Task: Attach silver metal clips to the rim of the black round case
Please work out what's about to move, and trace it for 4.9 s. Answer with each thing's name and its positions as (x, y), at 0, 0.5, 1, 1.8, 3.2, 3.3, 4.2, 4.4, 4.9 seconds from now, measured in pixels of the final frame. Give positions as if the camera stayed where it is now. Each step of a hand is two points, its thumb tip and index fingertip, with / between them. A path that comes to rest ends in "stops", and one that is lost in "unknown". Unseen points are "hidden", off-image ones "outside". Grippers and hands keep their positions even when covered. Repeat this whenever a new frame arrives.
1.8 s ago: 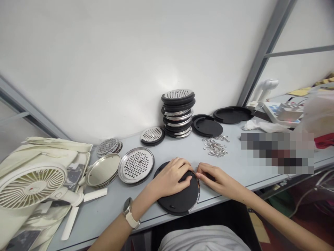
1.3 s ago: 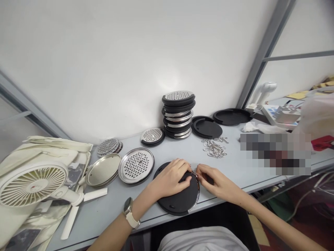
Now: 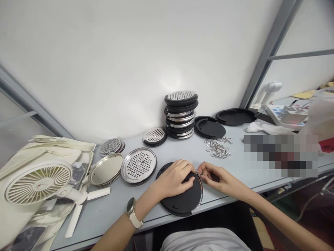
left hand: (194, 179)/(197, 175) (194, 179)/(196, 174) (194, 179)/(200, 168) (193, 179)/(201, 169) (193, 179)/(202, 171) (193, 179)/(203, 171) (192, 179)/(197, 168) (192, 179)/(198, 170) (193, 182)/(200, 171)
right hand: (201, 175)/(200, 176) (200, 175)/(207, 184) (201, 174)/(203, 182) (200, 174)/(204, 183) (201, 174)/(200, 182) (201, 174)/(200, 181) (201, 173)/(207, 184) stops

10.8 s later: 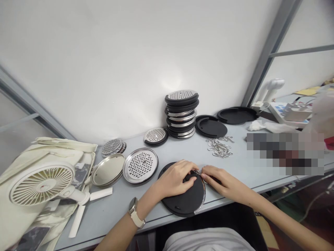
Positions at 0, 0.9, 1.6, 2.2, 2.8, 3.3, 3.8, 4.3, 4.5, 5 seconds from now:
silver metal clip: (198, 172) (199, 173) (199, 173) (199, 174) (196, 167) (192, 162) stops
left hand: (195, 178)/(200, 173) (195, 179)/(199, 174) (194, 179)/(198, 172) (195, 180)/(199, 172) (192, 171)/(194, 164) (190, 168)/(191, 160) (190, 167)/(194, 160) (190, 166)/(194, 159) stops
right hand: (202, 175)/(207, 184) (202, 175)/(207, 184) (202, 174)/(209, 183) (203, 177)/(209, 187) (199, 170)/(207, 181) (193, 164)/(203, 171) stops

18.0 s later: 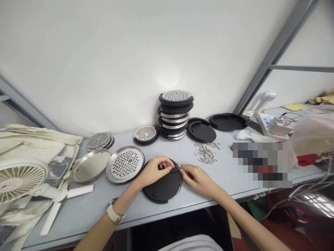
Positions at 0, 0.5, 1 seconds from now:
left hand: (171, 167)/(174, 168) (170, 163)/(168, 174) (170, 175)/(171, 169)

